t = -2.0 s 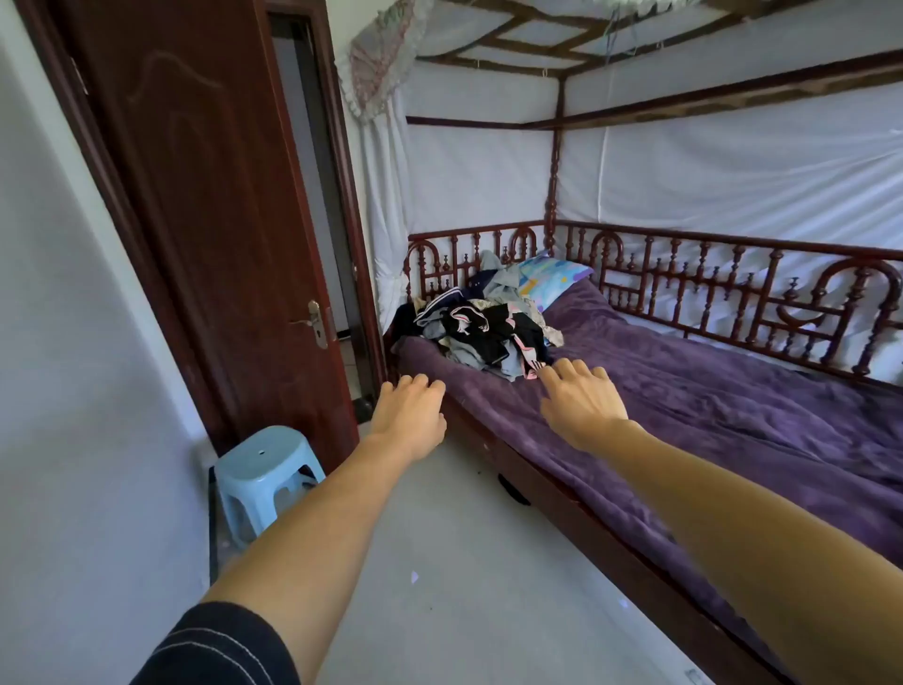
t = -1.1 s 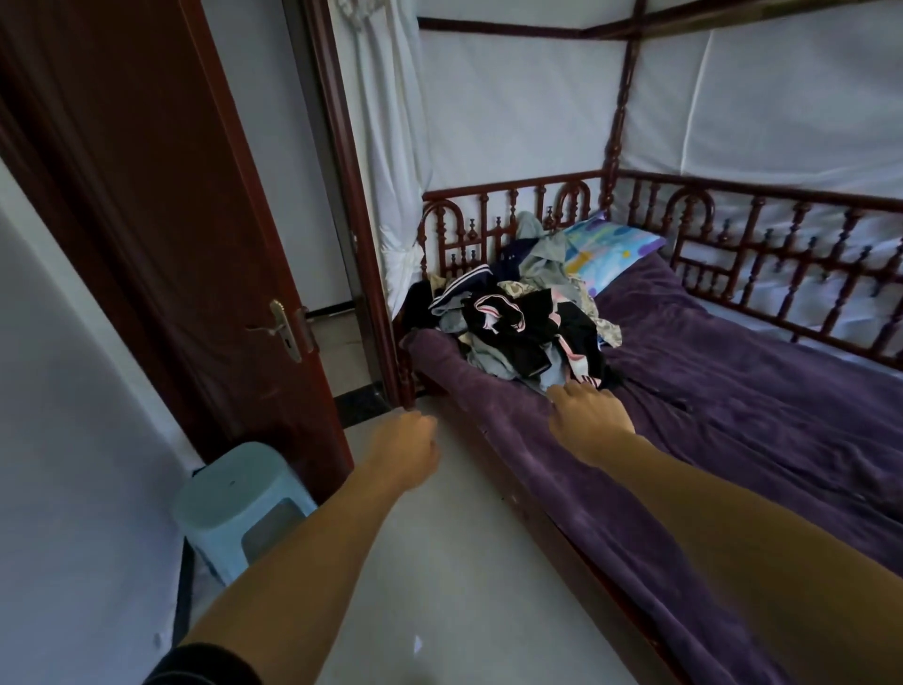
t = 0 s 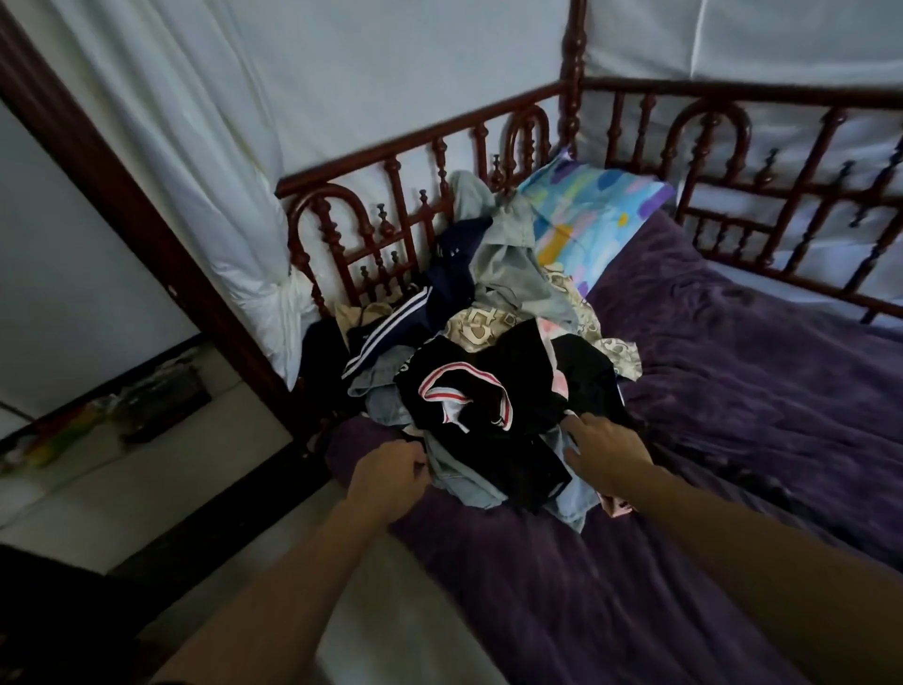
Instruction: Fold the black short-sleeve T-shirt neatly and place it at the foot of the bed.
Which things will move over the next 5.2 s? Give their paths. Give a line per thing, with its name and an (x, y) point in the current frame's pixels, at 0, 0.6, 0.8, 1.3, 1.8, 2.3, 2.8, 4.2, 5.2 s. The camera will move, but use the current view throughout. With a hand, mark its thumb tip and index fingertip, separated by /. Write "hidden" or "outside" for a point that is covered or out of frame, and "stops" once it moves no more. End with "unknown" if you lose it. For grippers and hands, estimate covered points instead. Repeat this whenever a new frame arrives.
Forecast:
black number 23 T-shirt with white sleeves: (473, 414) (473, 414) (462, 415) (475, 370) (534, 302) (574, 368) (640, 336) (870, 549) outside
left hand: (426, 461)/(422, 465) (445, 381)/(443, 359) (431, 380)/(441, 364) (444, 288)/(456, 295) (506, 152)/(527, 157) (563, 301)/(585, 284) (609, 120)/(572, 134) outside outside
right hand: (565, 440)/(565, 422) (490, 391)/(497, 373) (493, 397)/(496, 399) (557, 345)/(565, 346) outside/(877, 204) (733, 184)/(714, 195) (858, 352)/(842, 335) outside outside

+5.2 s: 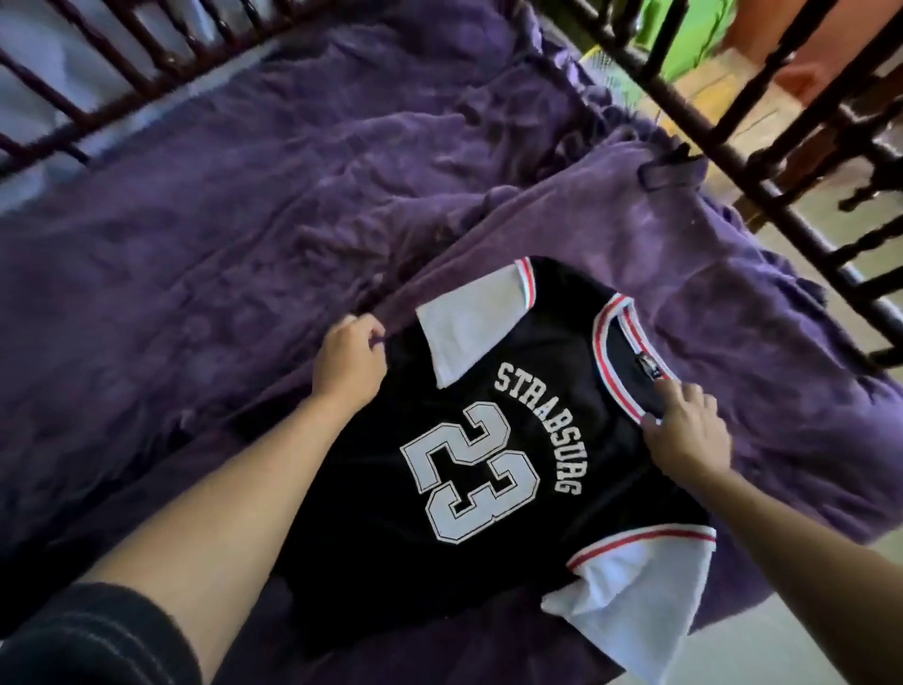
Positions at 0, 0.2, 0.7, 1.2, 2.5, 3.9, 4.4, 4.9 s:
black number 23 T-shirt with white sleeves: (487, 473) (474, 470) (465, 457) (447, 440) (448, 488) (439, 375) (440, 372) (415, 386)
left hand: (374, 347)/(377, 338) (287, 441)/(286, 433) (264, 408)/(265, 402) (294, 467)/(290, 455) outside (304, 397)/(300, 385) (356, 396)/(350, 383) (453, 392)/(458, 364)
right hand: (650, 419)/(660, 391) (515, 393)/(503, 367) (482, 235)/(497, 229) (479, 340)/(471, 311) (697, 560)/(703, 556) (458, 234)/(485, 204) (444, 232)/(454, 218) (555, 309)/(564, 281)

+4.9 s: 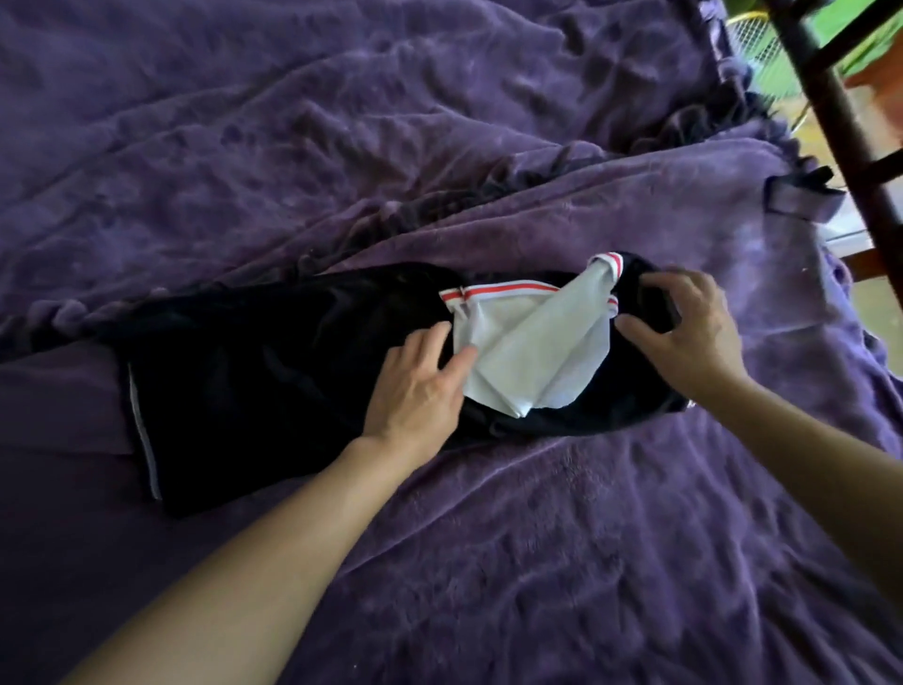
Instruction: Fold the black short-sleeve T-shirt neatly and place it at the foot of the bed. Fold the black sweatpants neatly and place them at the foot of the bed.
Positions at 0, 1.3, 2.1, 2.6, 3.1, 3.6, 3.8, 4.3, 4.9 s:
black number 23 T-shirt with white sleeves: (395, 360) (321, 373) (161, 409) (232, 393) (282, 440) (765, 466) (885, 449) (825, 431) (825, 431)
left hand: (448, 385)/(465, 351) (324, 439)/(329, 388) (47, 534)/(52, 508) (200, 391)/(168, 355) (240, 427)/(226, 391) (705, 446)/(685, 405) (823, 432)/(800, 389) (757, 467)/(747, 409) outside
right hand: (617, 318)/(637, 284) (427, 358)/(460, 339) (165, 434)/(158, 411) (247, 371)/(269, 318) (318, 410)/(323, 364) (785, 436)/(787, 384) (901, 413)/(900, 366) (836, 441)/(846, 389) outside

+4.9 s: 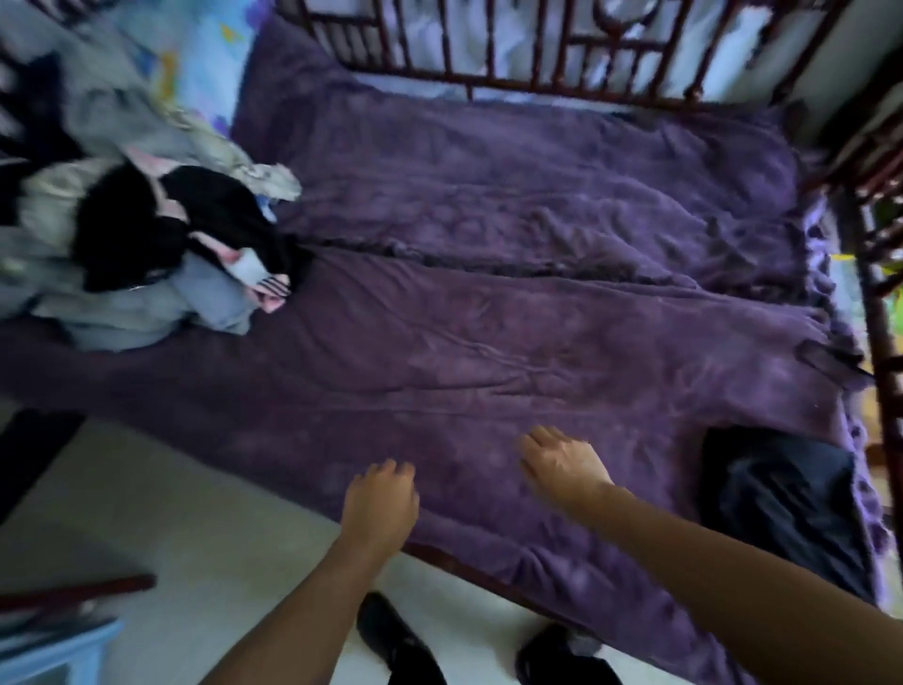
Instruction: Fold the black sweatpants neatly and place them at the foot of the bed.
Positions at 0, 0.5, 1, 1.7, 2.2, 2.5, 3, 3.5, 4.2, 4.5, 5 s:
black sweatpants with pink side stripes: (183, 226) (183, 226) (183, 226) (192, 255) (228, 293) (225, 325) (270, 338) (251, 303) (42, 143) (66, 149) (55, 76)
left hand: (411, 482)/(407, 477) (104, 475)/(113, 473) (55, 340)/(63, 343) (99, 267)/(105, 248) (157, 304)/(177, 283) (179, 280)/(211, 253) (201, 382)/(216, 370) (192, 306)/(216, 295) outside outside outside
right hand: (534, 487)/(539, 472) (246, 415)/(251, 396) (205, 303)/(212, 293) (190, 312)/(207, 318) (216, 319)/(239, 317) (181, 402)/(208, 404) (305, 377)/(321, 358) (316, 336)/(310, 338) outside/(48, 100) (77, 53)/(71, 52) (162, 43)/(167, 41)

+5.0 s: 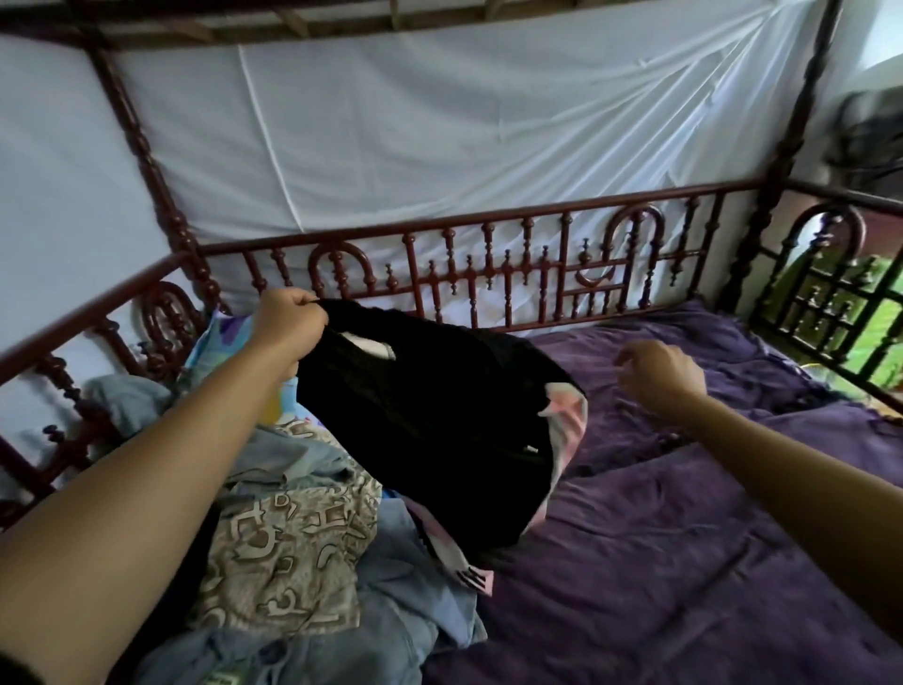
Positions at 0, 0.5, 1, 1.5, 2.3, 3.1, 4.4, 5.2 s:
black sweatpants with pink side stripes: (444, 424) (423, 453) (439, 424) (630, 405) (820, 503) (830, 554) (685, 542) (710, 545)
left hand: (322, 317)/(332, 311) (418, 313)/(412, 316) (294, 316)/(290, 326) (519, 277)/(539, 257) (796, 386)/(810, 386) (799, 486)/(796, 479) (498, 488)/(484, 476) (542, 612)/(515, 603)
right hand: (623, 371)/(612, 369) (447, 387)/(462, 360) (599, 314)/(585, 311) (847, 340)/(829, 312) outside outside (660, 461)/(661, 460) outside/(704, 667)

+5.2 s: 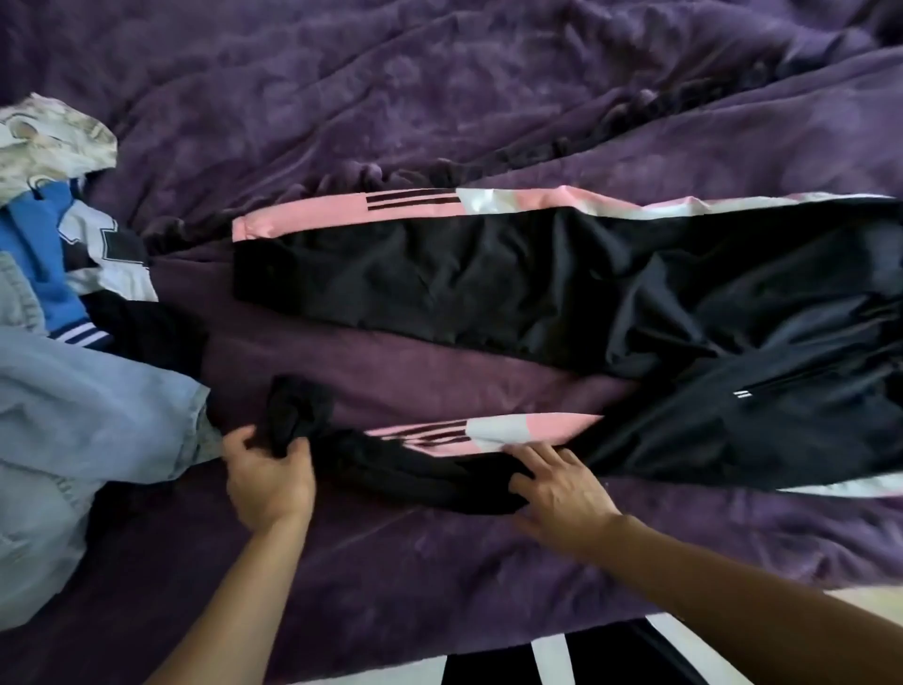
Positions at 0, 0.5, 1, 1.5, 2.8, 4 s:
black sweatpants with pink side stripes: (621, 346) (640, 358) (602, 343) (565, 349) (595, 377) (603, 297)
left hand: (298, 439)/(253, 429) (455, 499)/(455, 489) (367, 462)/(335, 462) (315, 501)/(297, 497) (694, 534)/(701, 511) (614, 244)/(597, 228)
right hand: (523, 539)/(525, 509) (623, 478)/(619, 443) (617, 347)/(618, 333) (485, 492)/(472, 466) (862, 519)/(852, 465) outside

